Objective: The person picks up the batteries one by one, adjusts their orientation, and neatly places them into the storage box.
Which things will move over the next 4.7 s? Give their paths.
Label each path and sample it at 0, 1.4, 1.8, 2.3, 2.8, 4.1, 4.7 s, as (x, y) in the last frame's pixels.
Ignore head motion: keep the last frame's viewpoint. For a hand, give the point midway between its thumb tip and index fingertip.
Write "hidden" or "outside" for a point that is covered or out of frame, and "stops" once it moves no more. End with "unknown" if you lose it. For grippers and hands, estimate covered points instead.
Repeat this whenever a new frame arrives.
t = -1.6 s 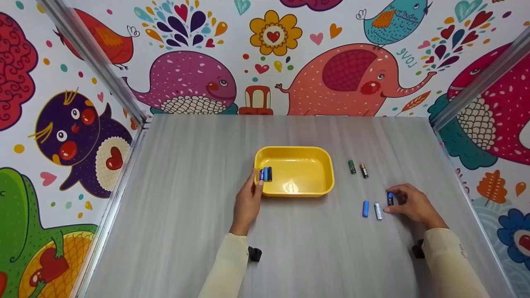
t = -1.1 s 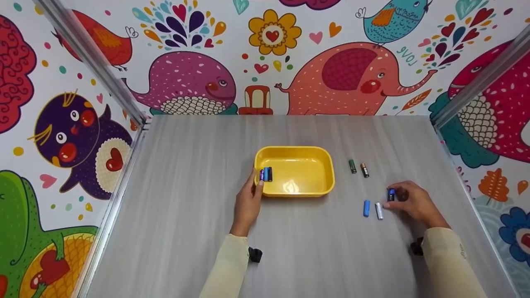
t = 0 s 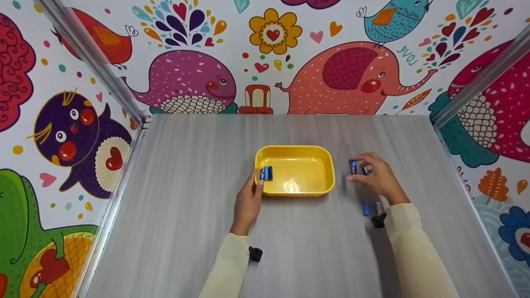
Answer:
dark blue and black battery: (354, 167) (288, 165) (278, 166) (276, 170) stops
right hand: (347, 172) (284, 169) (274, 171) (271, 176) (270, 178) (270, 175) (280, 169)

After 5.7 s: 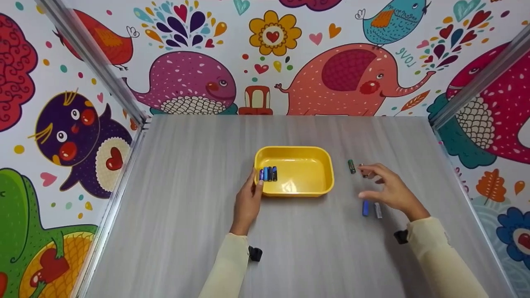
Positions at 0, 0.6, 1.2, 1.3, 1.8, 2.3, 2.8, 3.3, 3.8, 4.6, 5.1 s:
white battery: (378, 210) (378, 210) (378, 210) (378, 210) (378, 211) (379, 209) (375, 203) (360, 193) (333, 180) (294, 168) (282, 166)
right hand: (357, 184) (375, 206) (373, 217) (373, 218) (374, 217) (373, 216) (370, 209) (355, 198) (330, 185) (289, 172) (279, 171)

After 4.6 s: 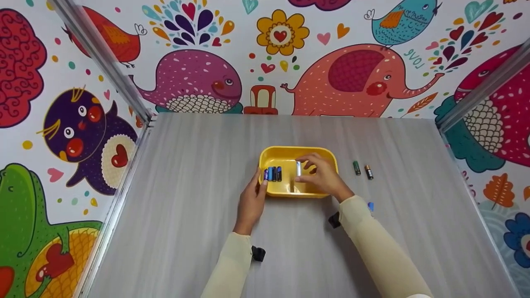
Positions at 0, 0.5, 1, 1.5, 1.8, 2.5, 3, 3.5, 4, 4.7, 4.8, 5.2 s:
white battery: (299, 169) (287, 166) (285, 167) (284, 171) stops
right hand: (294, 173) (284, 171) (281, 172) (280, 177) (280, 178) (280, 178) (280, 173) (304, 157) (341, 165) (367, 198) (367, 202) (365, 212)

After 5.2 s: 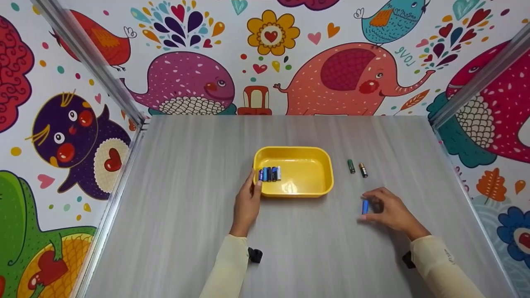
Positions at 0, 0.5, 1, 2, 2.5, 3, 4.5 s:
light blue battery: (365, 207) (365, 208) (365, 208) (334, 190) (309, 175) (291, 170) (283, 173)
right hand: (360, 210) (361, 214) (360, 215) (330, 196) (305, 180) (288, 176) (280, 178)

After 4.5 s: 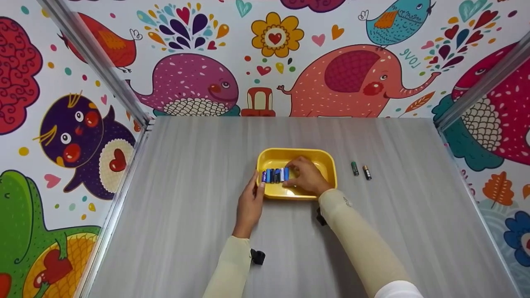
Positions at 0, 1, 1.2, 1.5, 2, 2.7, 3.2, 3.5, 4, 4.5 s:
right hand: (283, 180) (283, 179) (284, 174) (290, 165) (322, 155) (359, 162) (361, 173) (362, 174) stops

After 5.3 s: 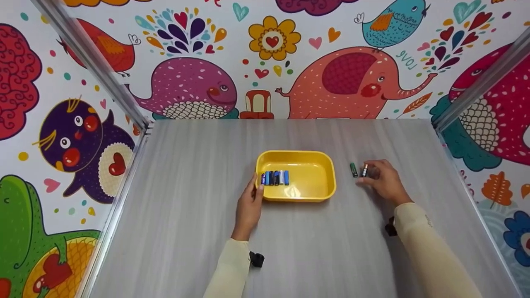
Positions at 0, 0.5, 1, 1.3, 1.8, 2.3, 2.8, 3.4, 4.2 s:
black, silver and copper battery: (364, 171) (337, 160) (304, 161) (295, 166) (292, 170) (292, 173) stops
right hand: (360, 175) (333, 164) (300, 165) (292, 170) (288, 175) (288, 180) (288, 182) (286, 177) (342, 144)

